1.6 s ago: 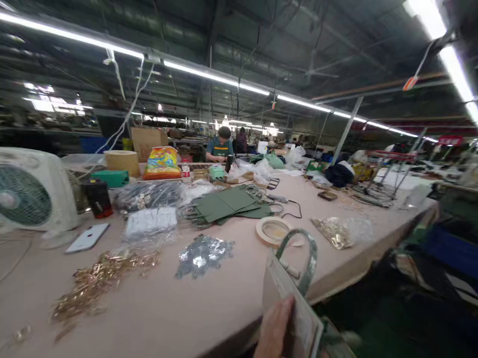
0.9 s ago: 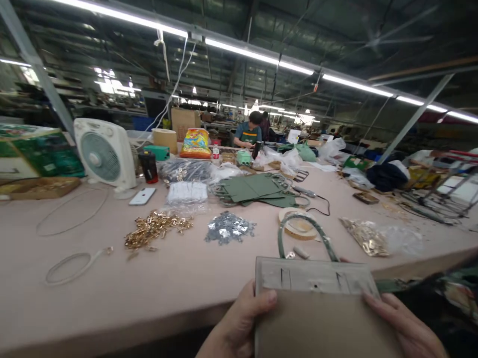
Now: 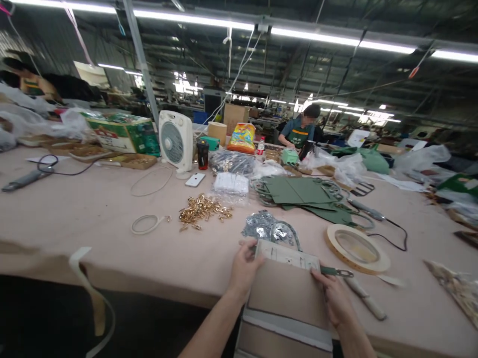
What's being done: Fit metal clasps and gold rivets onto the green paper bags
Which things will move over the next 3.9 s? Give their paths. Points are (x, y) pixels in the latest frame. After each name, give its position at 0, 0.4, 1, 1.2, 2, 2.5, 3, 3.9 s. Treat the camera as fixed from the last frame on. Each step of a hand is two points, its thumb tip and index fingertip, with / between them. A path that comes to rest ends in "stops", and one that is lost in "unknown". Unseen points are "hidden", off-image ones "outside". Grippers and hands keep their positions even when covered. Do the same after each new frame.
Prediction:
green and tan bag panel with handle: (288, 303) (284, 304) (273, 290) (277, 289) (281, 290) stops
small silver metal plate: hidden hidden hidden hidden (289, 231) (314, 241) (305, 260) (306, 261)
left hand: (266, 254)/(259, 242) (263, 250)/(262, 246) (251, 252)/(257, 247) (260, 259)/(265, 252) (264, 265)/(265, 252) (267, 265)/(268, 251) (306, 276)/(300, 261) (306, 268)/(302, 263)
right hand: (312, 269)/(310, 263) (306, 266)/(306, 262) (303, 264)/(306, 260) (304, 264)/(314, 258) (289, 233)/(289, 230) (317, 238)/(315, 237) (313, 255)/(309, 253) (313, 258)/(310, 257)

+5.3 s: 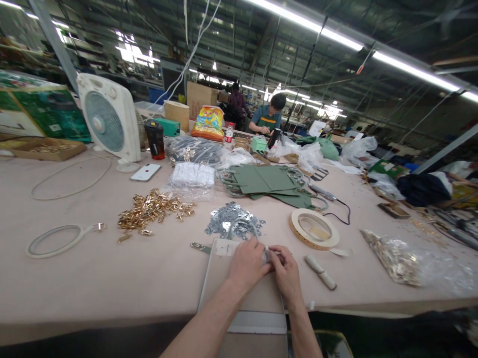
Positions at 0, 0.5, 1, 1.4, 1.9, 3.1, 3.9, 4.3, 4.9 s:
square silver metal plate: hidden hidden hidden hidden hidden (256, 222) (211, 215) (206, 215) (242, 233)
left hand: (269, 265)/(265, 253) (249, 265)/(249, 251) (247, 262)/(249, 252) (245, 263)/(248, 252) (244, 263)/(246, 253) (245, 262)/(246, 253) (247, 269)/(244, 252) (246, 269)/(245, 250) (245, 266)/(243, 254)
right hand: (271, 252)/(269, 251) (270, 255)/(267, 252) (275, 251)/(273, 247) (271, 224)/(268, 223) (261, 218)/(258, 214) (259, 221)/(259, 222) (214, 218)/(213, 216) (212, 214)/(216, 213) (246, 231)/(250, 229)

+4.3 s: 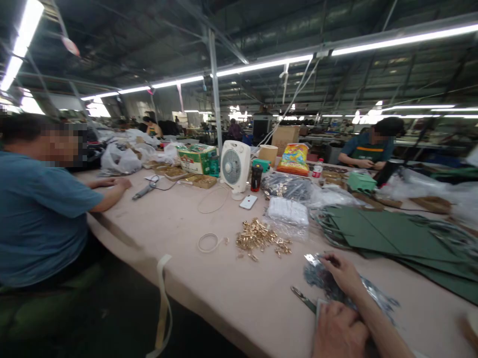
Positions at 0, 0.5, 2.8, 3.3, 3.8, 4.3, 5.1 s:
square silver metal plate: (313, 260) (376, 307) hidden (374, 338) (379, 345) (375, 344) (371, 342)
left hand: outside/(379, 335) outside/(383, 342) (374, 353)/(378, 346) (368, 335)/(371, 327) (367, 329)/(374, 323) (368, 330)/(374, 322) (369, 336)/(371, 320)
right hand: (321, 261)/(324, 261) (391, 310)/(390, 308) (367, 337)/(373, 344) (386, 344)/(378, 343) (395, 354)/(383, 348) outside/(379, 348) (388, 349)/(381, 335)

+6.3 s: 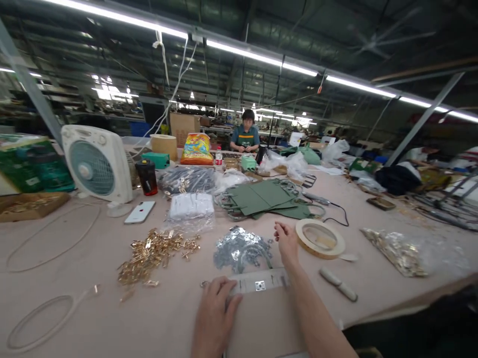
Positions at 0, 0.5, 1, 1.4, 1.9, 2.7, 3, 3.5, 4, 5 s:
grey wrapped pressing rod: (338, 284) (338, 284) (338, 284) (338, 284) (338, 284) (338, 284) (338, 284) (338, 284) (338, 284) (333, 274)
small silver metal plate: hidden (264, 240) (268, 244) (232, 286) (227, 297) (227, 297) (229, 296) (244, 285) stops
left hand: (235, 294)/(237, 284) (237, 295)/(238, 289) (236, 294)/(237, 294) (237, 298)/(236, 289) (243, 304)/(235, 285) (241, 301)/(235, 286) (240, 301)/(235, 285) (239, 298)/(234, 280) (292, 314)/(295, 291) (297, 309)/(290, 285)
right hand: (277, 224)/(274, 223) (262, 240)/(265, 242) (265, 233)/(264, 228) (232, 279)/(234, 274) (233, 292)/(233, 293) (235, 289)/(233, 290) (236, 289)/(233, 285) (304, 276)/(302, 268) (299, 296)/(294, 287) (349, 264)/(329, 261)

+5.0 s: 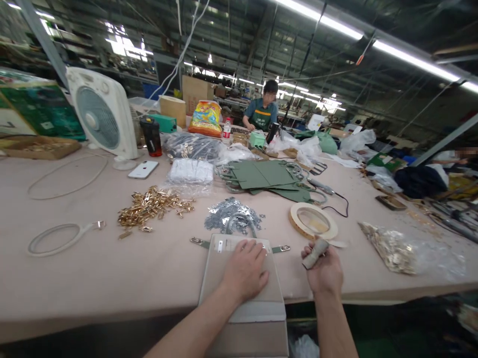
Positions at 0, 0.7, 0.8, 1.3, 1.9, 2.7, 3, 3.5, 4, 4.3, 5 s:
grey wrapped pressing rod: (315, 254) (282, 253) (282, 255) (277, 251) (278, 246) (270, 241) (281, 240) (271, 243) (281, 246) (280, 246) (260, 248)
left hand: (270, 273)/(270, 253) (269, 270)/(267, 252) (268, 269)/(267, 252) (267, 267)/(266, 250) (273, 267)/(263, 240) (272, 267)/(261, 242) (272, 266)/(261, 240) (271, 266)/(262, 242) (248, 259)/(256, 236) (244, 255)/(248, 249) (241, 254)/(246, 248)
right hand: (333, 246)/(314, 241) (298, 240)/(288, 250) (296, 242)/(286, 250) (286, 238)/(277, 246) (293, 231)/(283, 237) (273, 220)/(269, 230) (287, 225)/(280, 236) (275, 226)/(272, 240) (297, 230)/(289, 239) (296, 232)/(288, 239) (268, 231)/(261, 242)

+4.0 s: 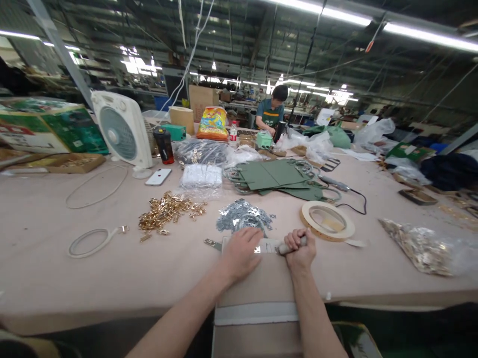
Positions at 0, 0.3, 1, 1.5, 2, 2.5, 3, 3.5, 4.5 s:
grey wrapped pressing rod: (294, 245) (293, 245) (269, 246) (265, 249) (272, 245) (271, 244) (266, 246) (261, 240) (258, 232)
left hand: (261, 258)/(267, 235) (257, 254)/(260, 248) (253, 253)/(257, 247) (253, 252)/(256, 248) (251, 252)/(256, 248) (252, 251)/(257, 247) (252, 250)/(256, 246) (250, 249)/(256, 246) (251, 249)/(255, 239)
right hand: (308, 228)/(301, 237) (308, 230)/(301, 238) (278, 229)/(272, 241) (276, 235)/(269, 247) (281, 230)/(273, 243) (281, 229)/(272, 241) (274, 235)/(266, 245) (269, 228)/(260, 238) (261, 209)/(259, 220)

